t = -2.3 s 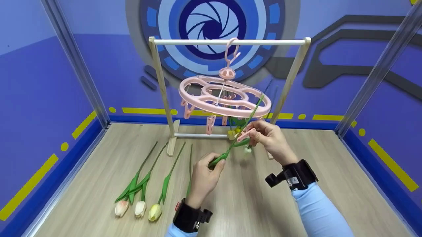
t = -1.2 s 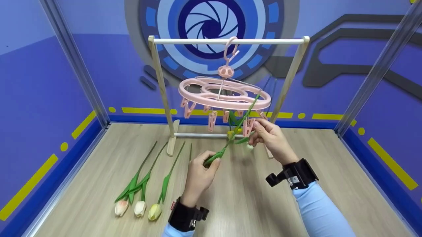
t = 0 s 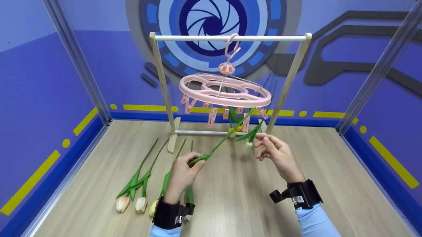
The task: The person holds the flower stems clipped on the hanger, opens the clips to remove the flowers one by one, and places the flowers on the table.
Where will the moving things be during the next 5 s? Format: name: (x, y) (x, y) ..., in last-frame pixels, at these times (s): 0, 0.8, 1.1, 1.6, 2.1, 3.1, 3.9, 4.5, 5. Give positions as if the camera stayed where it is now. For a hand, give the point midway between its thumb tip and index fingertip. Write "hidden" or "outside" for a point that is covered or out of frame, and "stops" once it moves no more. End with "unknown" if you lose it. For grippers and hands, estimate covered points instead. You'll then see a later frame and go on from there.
white tulip: (207, 156) (203, 159) (205, 158) (211, 159) (211, 165) (209, 172) (209, 173) (222, 181) (222, 181)
left hand: (208, 162) (204, 167) (203, 168) (208, 172) (209, 175) (202, 183) stops
right hand: (262, 140) (258, 150) (258, 152) (253, 158) (247, 164) (241, 169) (241, 169) (244, 167) (250, 165)

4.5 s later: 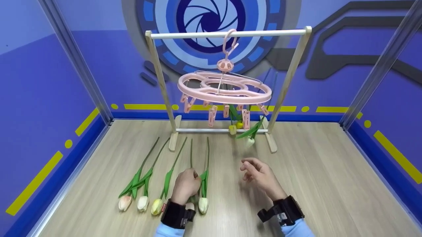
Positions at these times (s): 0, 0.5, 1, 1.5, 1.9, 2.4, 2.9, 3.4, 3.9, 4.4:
white tulip: (256, 127) (256, 127) (256, 127) (256, 127) (256, 127) (256, 127) (260, 118) (258, 122) (258, 130) (254, 135)
left hand: (200, 181) (203, 180) (211, 179) (233, 165) (259, 142) (266, 125) (257, 113) (260, 110) (258, 113) (253, 118)
right hand: (245, 164) (251, 163) (259, 159) (266, 144) (270, 131) (270, 124) (262, 122) (264, 125) (264, 130) (259, 137)

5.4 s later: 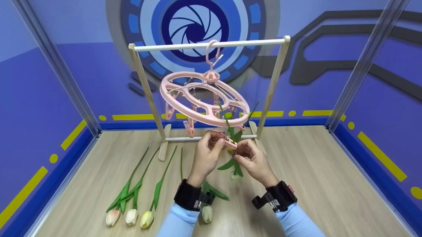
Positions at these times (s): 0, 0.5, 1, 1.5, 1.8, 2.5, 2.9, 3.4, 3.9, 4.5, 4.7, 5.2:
white tulip: (234, 146) (231, 147) (228, 151) (227, 153) (226, 153) (228, 152) stops
left hand: (226, 139) (220, 143) (212, 142) (210, 147) (210, 147) (212, 151) stops
right hand: (237, 154) (233, 158) (232, 161) (230, 163) (230, 163) (233, 160) (233, 161) (233, 161) (233, 162) (234, 161) stops

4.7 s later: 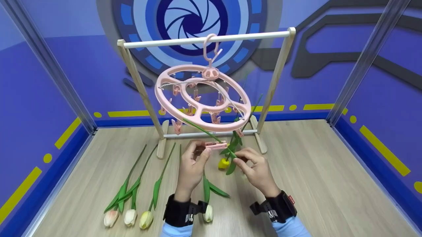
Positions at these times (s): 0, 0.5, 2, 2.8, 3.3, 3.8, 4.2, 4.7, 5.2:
white tulip: (230, 151) (232, 151) (233, 149) (234, 150) (236, 150) (239, 148) (243, 145) (250, 145) (258, 146)
pink round clip hanger: (203, 97) (203, 98) (202, 98) (202, 96) (203, 96) (204, 95) (210, 92) stops
right hand: (236, 160) (237, 159) (239, 158) (240, 159) (242, 159) (245, 159) (248, 158) (251, 157) (258, 157)

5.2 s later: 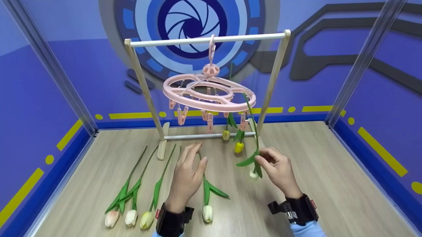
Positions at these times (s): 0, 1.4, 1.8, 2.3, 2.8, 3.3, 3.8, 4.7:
white tulip: (257, 146) (265, 156) (257, 163) (247, 168) (239, 172) (236, 177) (235, 180) (235, 181)
left hand: (207, 153) (207, 159) (208, 161) (207, 162) (207, 162) (208, 163) (211, 166) (214, 168)
right hand: (257, 157) (264, 165) (258, 170) (249, 173) (242, 178) (239, 182) (238, 185) (238, 188)

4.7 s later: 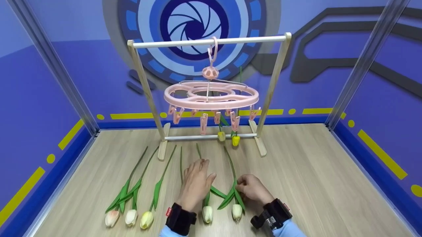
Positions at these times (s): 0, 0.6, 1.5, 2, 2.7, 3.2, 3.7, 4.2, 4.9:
left hand: (214, 168) (213, 169) (220, 167) (235, 157) (249, 141) (243, 136) (238, 142) (238, 140) (235, 128)
right hand: (238, 189) (240, 189) (245, 184) (252, 159) (260, 119) (255, 118) (251, 125) (247, 134) (237, 138)

